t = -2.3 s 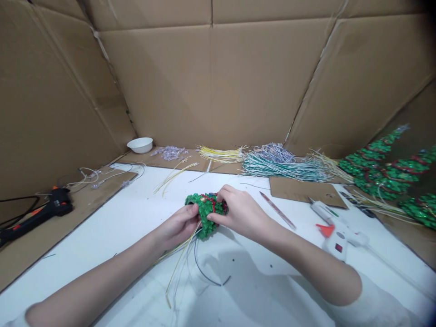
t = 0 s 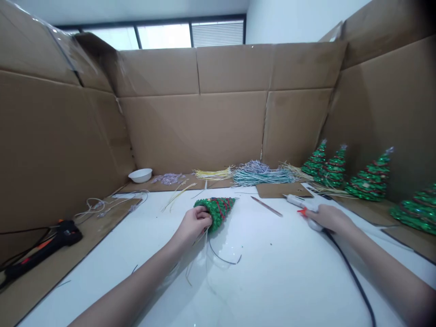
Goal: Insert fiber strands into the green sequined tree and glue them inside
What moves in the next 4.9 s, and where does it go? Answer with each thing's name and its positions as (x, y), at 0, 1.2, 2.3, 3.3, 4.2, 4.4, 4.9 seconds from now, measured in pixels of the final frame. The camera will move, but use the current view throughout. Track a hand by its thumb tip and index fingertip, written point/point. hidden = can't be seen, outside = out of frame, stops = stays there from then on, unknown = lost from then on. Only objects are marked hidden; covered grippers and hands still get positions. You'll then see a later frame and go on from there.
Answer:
green sequined Christmas tree: (215, 212) (214, 212) (236, 202) (252, 203) stops
white hot glue gun: (308, 209) (311, 195) (299, 223) (280, 212) (283, 214) stops
left hand: (213, 223)/(213, 218) (171, 237)/(167, 243) (232, 190)/(226, 192) (256, 188)/(247, 192) stops
right hand: (304, 211)/(316, 218) (306, 199)/(304, 205) (285, 230)/(287, 231) (275, 222)/(276, 225) (275, 224)/(274, 219) (275, 224)/(273, 218) (277, 222)/(276, 222)

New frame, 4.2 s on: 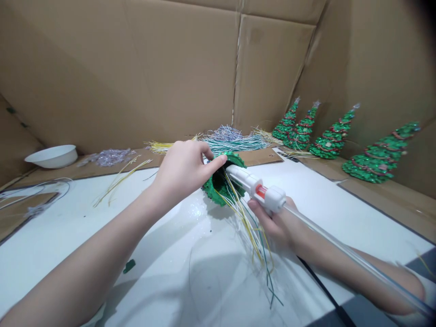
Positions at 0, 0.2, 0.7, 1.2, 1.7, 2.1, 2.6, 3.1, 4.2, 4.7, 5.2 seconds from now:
green sequined Christmas tree: (224, 179) (224, 179) (224, 179) (223, 179) (221, 179) (217, 173) (206, 173) (198, 182) (201, 188) (204, 186) (212, 178)
white hot glue gun: (259, 189) (259, 189) (260, 189) (263, 189) (265, 191) (291, 156) (281, 170) (281, 174) stops
left hand: (225, 158)/(212, 167) (225, 157)/(212, 167) (225, 157)/(212, 167) (224, 157)/(212, 166) (222, 157)/(210, 166) (214, 153)/(202, 165) (197, 154)/(188, 167) (181, 164)/(176, 175) (191, 169)/(183, 181) (193, 167)/(186, 180) (205, 155)/(195, 171)
right hand: (249, 203)/(248, 195) (249, 203)/(246, 195) (251, 201)/(249, 199) (253, 200)/(248, 196) (256, 204)/(251, 202) (288, 159)/(273, 170) (271, 170)/(282, 181) (273, 171)/(284, 183) (209, 167)/(205, 160) (214, 165)/(207, 161) (218, 158)/(216, 154)

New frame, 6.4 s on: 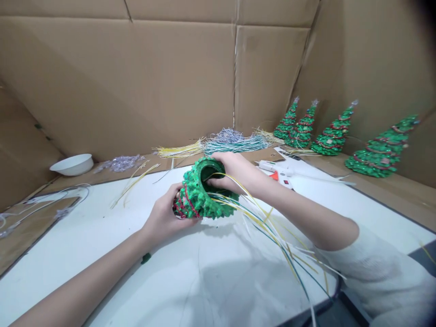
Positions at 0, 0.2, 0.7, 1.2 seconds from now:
green sequined Christmas tree: (204, 190) (204, 194) (204, 197) (203, 199)

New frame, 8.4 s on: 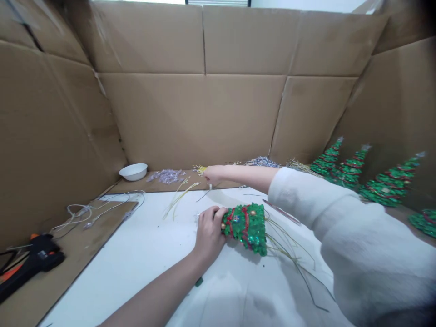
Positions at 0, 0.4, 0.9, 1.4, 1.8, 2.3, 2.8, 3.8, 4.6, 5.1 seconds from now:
green sequined Christmas tree: (244, 226) (241, 226) (243, 224) (241, 223) (238, 225) (237, 227) (237, 226) (252, 213) (248, 207) (250, 208)
yellow and white strand pair: (182, 195) (178, 197) (173, 186) (194, 171) (173, 94) (269, 179) (249, 195) (259, 193) (341, 137) (365, 117)
left hand: (220, 227)/(227, 211) (217, 227)/(229, 211) (219, 226)/(228, 210) (218, 221)/(227, 208) (219, 218)/(226, 209) (215, 212)/(222, 205) (213, 211)/(221, 211) (236, 197)/(245, 192) (231, 199)/(244, 192) (234, 194)/(240, 182)
right hand: (206, 185)/(206, 181) (191, 190)/(191, 185) (192, 171)/(189, 170) (198, 154)/(198, 152) (207, 99)/(210, 100) (272, 168)/(268, 167) (263, 229)/(247, 220) (275, 217)/(258, 204) (335, 157)/(342, 154) (328, 158)/(322, 152)

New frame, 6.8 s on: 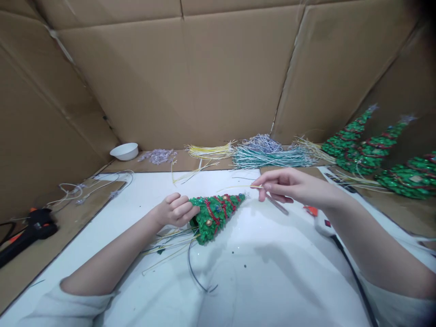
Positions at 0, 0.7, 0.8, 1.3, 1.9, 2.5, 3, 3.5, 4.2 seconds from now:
green sequined Christmas tree: (213, 214) (209, 216) (209, 216) (205, 220) stops
yellow and white strand pair: (235, 186) (214, 203) (212, 205) (207, 213) (209, 213) (209, 213) (208, 211) (211, 214) (208, 217)
left hand: (193, 205)/(195, 208) (184, 214)/(187, 218) (178, 214)/(182, 214) (195, 229)/(197, 228) (200, 228)/(211, 214) (199, 227)/(209, 216) (201, 231)/(211, 222) (203, 233)/(206, 228) (201, 228)/(202, 215)
right hand: (262, 187)/(251, 190) (243, 197)/(234, 200) (237, 197)/(236, 205) (218, 204)/(217, 212) (216, 213)/(215, 219) (215, 217)/(216, 220) (211, 215)/(211, 217) (224, 207)/(216, 212) (215, 211)/(212, 213)

